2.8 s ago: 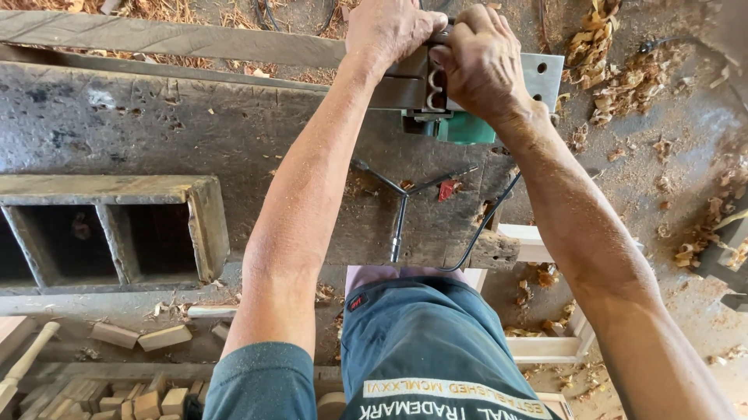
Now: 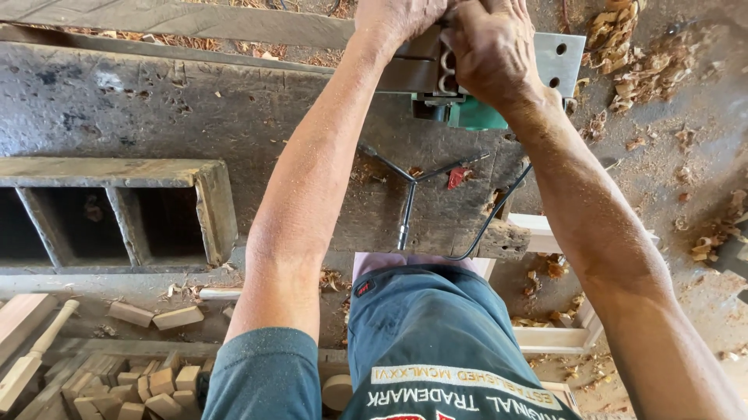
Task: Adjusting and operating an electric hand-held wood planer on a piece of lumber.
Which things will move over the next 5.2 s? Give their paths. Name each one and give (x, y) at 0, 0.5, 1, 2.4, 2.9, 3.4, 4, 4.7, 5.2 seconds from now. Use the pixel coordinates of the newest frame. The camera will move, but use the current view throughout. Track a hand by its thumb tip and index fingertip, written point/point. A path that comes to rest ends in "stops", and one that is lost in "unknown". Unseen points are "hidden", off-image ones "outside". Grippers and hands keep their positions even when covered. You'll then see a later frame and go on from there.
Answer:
small metal bolt: hidden hidden hidden (460, 5) (443, 22) stops
small metal bolt: hidden hidden hidden hidden (375, 173) (421, 131) (438, 47) (444, 50) (439, 46)
right hand: (461, 31)/(465, 27) (461, 32)/(465, 29) (462, 32)/(464, 27) (457, 25)/(458, 19) (381, 171)/(376, 168) (427, 129)/(422, 130) (445, 53)/(438, 53) (449, 47)/(456, 53) (442, 45)/(461, 48)

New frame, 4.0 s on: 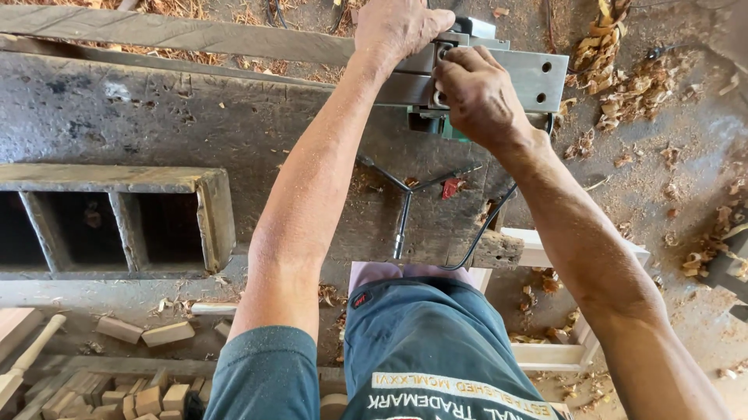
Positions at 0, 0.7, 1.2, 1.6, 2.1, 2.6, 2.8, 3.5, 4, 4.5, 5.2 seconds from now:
right hand: (447, 78)/(440, 78) (450, 72)/(456, 78) (444, 71)/(462, 73) (440, 78)/(459, 61) (446, 73)/(464, 70) (451, 82)/(462, 75) (449, 82)/(462, 75) (445, 76)/(460, 73) (447, 74)/(462, 75) (449, 78)/(458, 72) (445, 79)/(457, 70)

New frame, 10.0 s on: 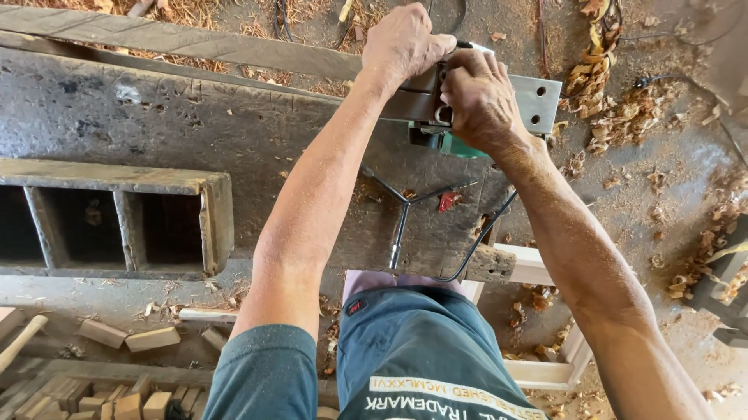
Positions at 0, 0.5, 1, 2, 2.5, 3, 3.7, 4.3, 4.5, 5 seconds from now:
small metal bolt: hidden (346, 204) (386, 202) (443, 118) stops
right hand: (448, 90)/(452, 88) (355, 210)/(350, 209) (401, 200)/(393, 196) (454, 119)/(448, 115) (447, 123)/(448, 109) (449, 120)/(449, 109) (446, 121)/(450, 114) stops

